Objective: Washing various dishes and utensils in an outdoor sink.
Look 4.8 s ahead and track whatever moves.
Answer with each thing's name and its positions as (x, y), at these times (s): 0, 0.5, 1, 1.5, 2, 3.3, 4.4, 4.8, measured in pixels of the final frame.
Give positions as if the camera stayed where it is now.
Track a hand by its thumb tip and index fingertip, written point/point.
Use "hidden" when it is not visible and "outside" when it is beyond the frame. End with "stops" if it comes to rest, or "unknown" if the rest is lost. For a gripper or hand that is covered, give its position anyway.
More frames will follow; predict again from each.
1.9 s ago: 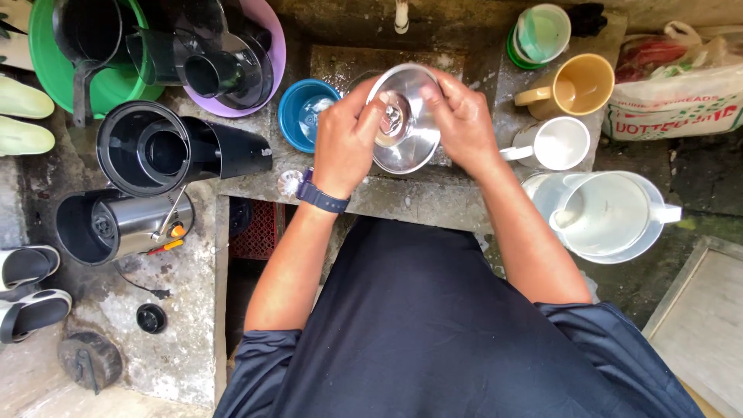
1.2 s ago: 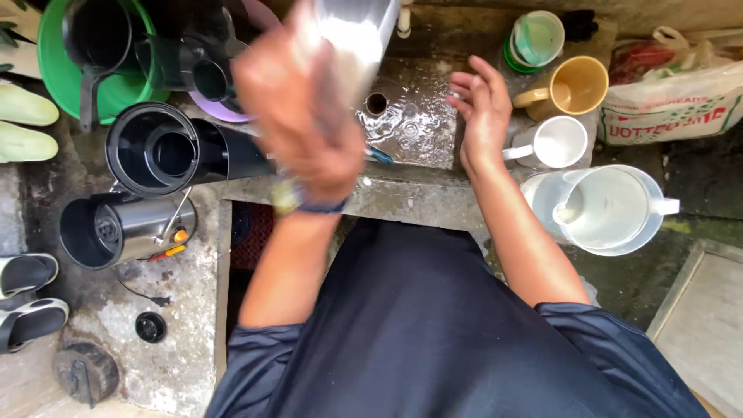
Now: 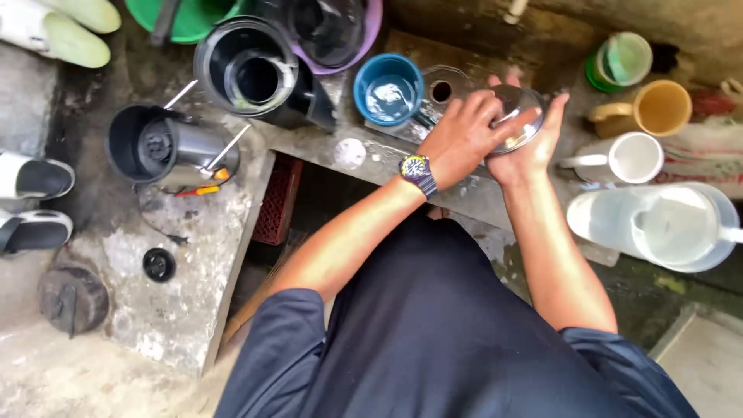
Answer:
conical steel juicer strainer basket: (514, 118) (335, 181) (211, 266) (155, 271) (167, 247) (174, 256) stops
small round metal grater disc: (349, 153) (349, 153) (346, 162) (346, 170) (387, 181) (431, 183) (473, 108) (482, 105)
left hand: (490, 135)/(534, 111) (317, 188)/(308, 173) (199, 279)/(201, 279) (153, 286)/(155, 289) (163, 261)/(169, 265) (417, 184)/(416, 183) (408, 115)/(417, 120) (407, 120)/(411, 129)
right hand: (576, 93)/(515, 73) (374, 145)/(377, 132) (359, 173)/(362, 144) (362, 176)/(371, 142) (397, 185)/(417, 153) (450, 188)/(456, 171) (483, 117)/(471, 112) (484, 118)/(476, 106)

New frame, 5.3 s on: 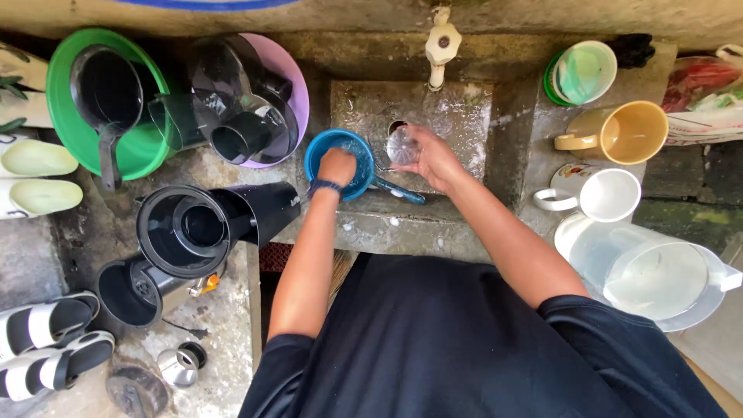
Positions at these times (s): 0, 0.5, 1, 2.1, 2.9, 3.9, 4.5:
small round metal grater disc: (403, 146) (412, 146) (412, 149) hidden (330, 288) (211, 417) outside
left hand: (351, 155)/(353, 160) (382, 154)/(394, 153) (353, 152)/(347, 162) (410, 174)/(413, 159) (324, 294)/(316, 273) outside outside
right hand: (411, 135)/(404, 129) (418, 115)/(380, 123) (419, 114)/(384, 128) (463, 166)/(445, 143) (339, 291)/(333, 270) (216, 405)/(211, 394) outside

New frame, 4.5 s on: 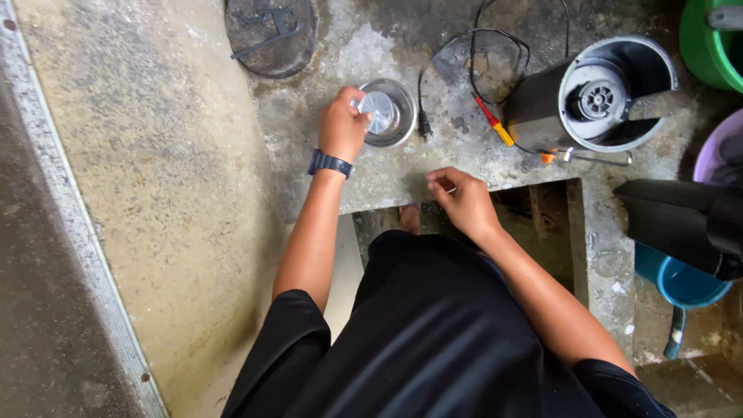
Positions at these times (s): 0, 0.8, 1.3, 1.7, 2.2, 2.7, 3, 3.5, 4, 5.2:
conical steel juicer strainer basket: (387, 113) (382, 121) (386, 118) (326, 129) (315, 138) (357, 124) (344, 123) (502, 209) hidden hidden
small round metal grater disc: (375, 111) (381, 122) (386, 118) (376, 121) (365, 124) (355, 127) (341, 124) hidden hidden hidden
round green and white sponge: outside outside outside outside outside outside outside outside (723, 375) (602, 372)
left hand: (369, 114)/(361, 97) (356, 113)/(353, 102) (375, 115)/(360, 104) (295, 137)/(298, 110) (285, 145)/(283, 136) (349, 133)/(338, 121) (332, 130)/(315, 119) (617, 301)/(612, 294) (669, 287)/(655, 277) outside
right hand: (430, 189)/(429, 178) (412, 121)/(417, 101) (404, 118)/(413, 99) (347, 119)/(352, 109) (385, 193)/(378, 178) (418, 209)/(413, 196) (444, 215)/(441, 200) (629, 310)/(637, 293) outside outside

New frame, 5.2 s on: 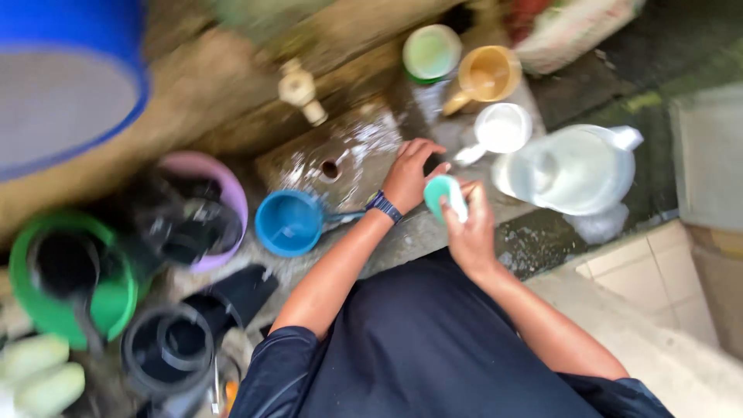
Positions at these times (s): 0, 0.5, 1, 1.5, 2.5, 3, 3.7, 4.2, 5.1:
round green and white sponge: (445, 197) (519, 196) hidden hidden hidden hidden (371, 194) (372, 176) (374, 138)
white printed mug: (500, 129) (474, 132) (381, 190) (395, 177) (371, 205) (374, 179) (385, 162) (393, 197) (370, 151)
left hand: (445, 168)/(441, 152) (447, 156)/(439, 153) (382, 163)/(363, 176) (401, 171)/(392, 140) (361, 164)/(368, 156) (346, 153)/(366, 153) (354, 167)/(372, 167) (366, 189)/(366, 176) (370, 174)/(346, 154)
right hand: (445, 199)/(455, 199) (481, 209)/(493, 200) (385, 187)/(371, 184) (404, 170)/(390, 169) (353, 243)/(347, 205) (387, 219)/(382, 202) (381, 214)/(356, 199) (372, 162)/(367, 182) (388, 148)/(379, 124)

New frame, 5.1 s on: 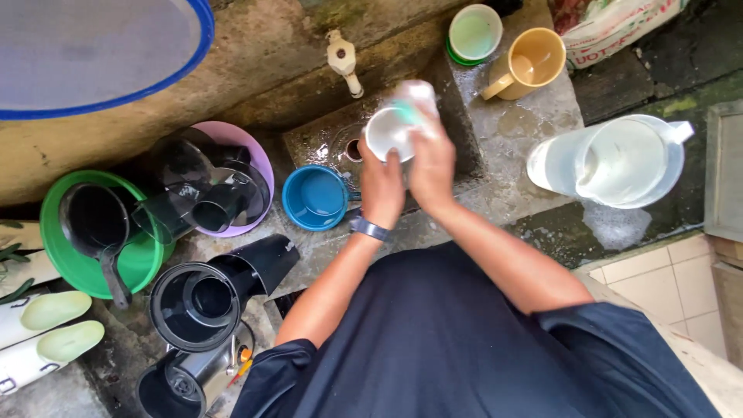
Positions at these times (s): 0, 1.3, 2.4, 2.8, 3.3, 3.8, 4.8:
round green and white sponge: (410, 109) (465, 156) (523, 94) (470, 23) (383, 118) (390, 141) (402, 180)
white printed mug: (395, 131) (389, 117) (391, 101) stops
yellow mug: (532, 62) (532, 62) (514, 77) (417, 148) (320, 187) (195, 223) (382, 179)
left hand: (394, 153)/(371, 131) (376, 122)/(364, 113) (485, 112)/(480, 108) (401, 174)/(397, 174) (326, 221)/(328, 217) (233, 253)/(240, 257) (384, 177)/(371, 178)
right hand: (418, 126)/(411, 101) (481, 149)/(469, 141) (522, 104)/(539, 88) (472, 32)/(480, 19) (385, 131)/(387, 124) (297, 205)/(297, 201) (403, 208)/(399, 180)

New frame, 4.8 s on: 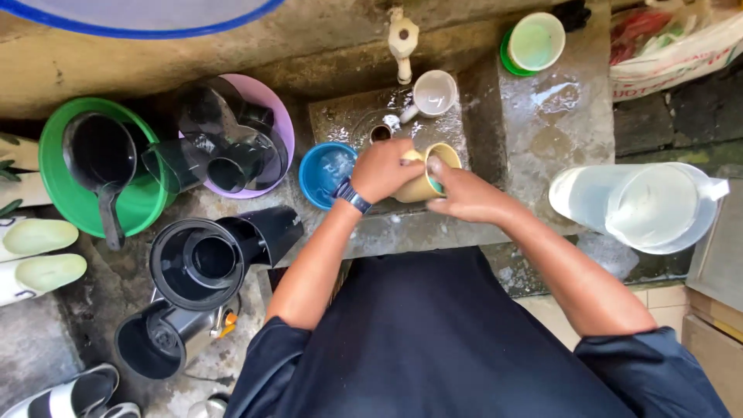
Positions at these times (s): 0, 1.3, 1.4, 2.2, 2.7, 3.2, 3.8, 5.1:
round green and white sponge: (434, 178) hidden hidden hidden hidden (425, 142) (426, 172) (409, 153)
yellow mug: (426, 174) (426, 165) (429, 168) (424, 175) (426, 200) (419, 160) (415, 138) (379, 129)
left hand: (424, 172)/(409, 170) (421, 159)/(417, 139) (416, 146)/(424, 140) (428, 141)/(412, 118) (430, 146)/(428, 158) (401, 155)/(414, 155) (387, 138)/(385, 121) (354, 129)/(349, 119)
right hand: (430, 206)/(430, 177) (443, 161)/(431, 165) (444, 168)/(439, 164) (432, 168)/(431, 168) (439, 219)/(430, 198) (415, 170)/(413, 136) (445, 135)/(424, 129) (426, 143)/(415, 140)

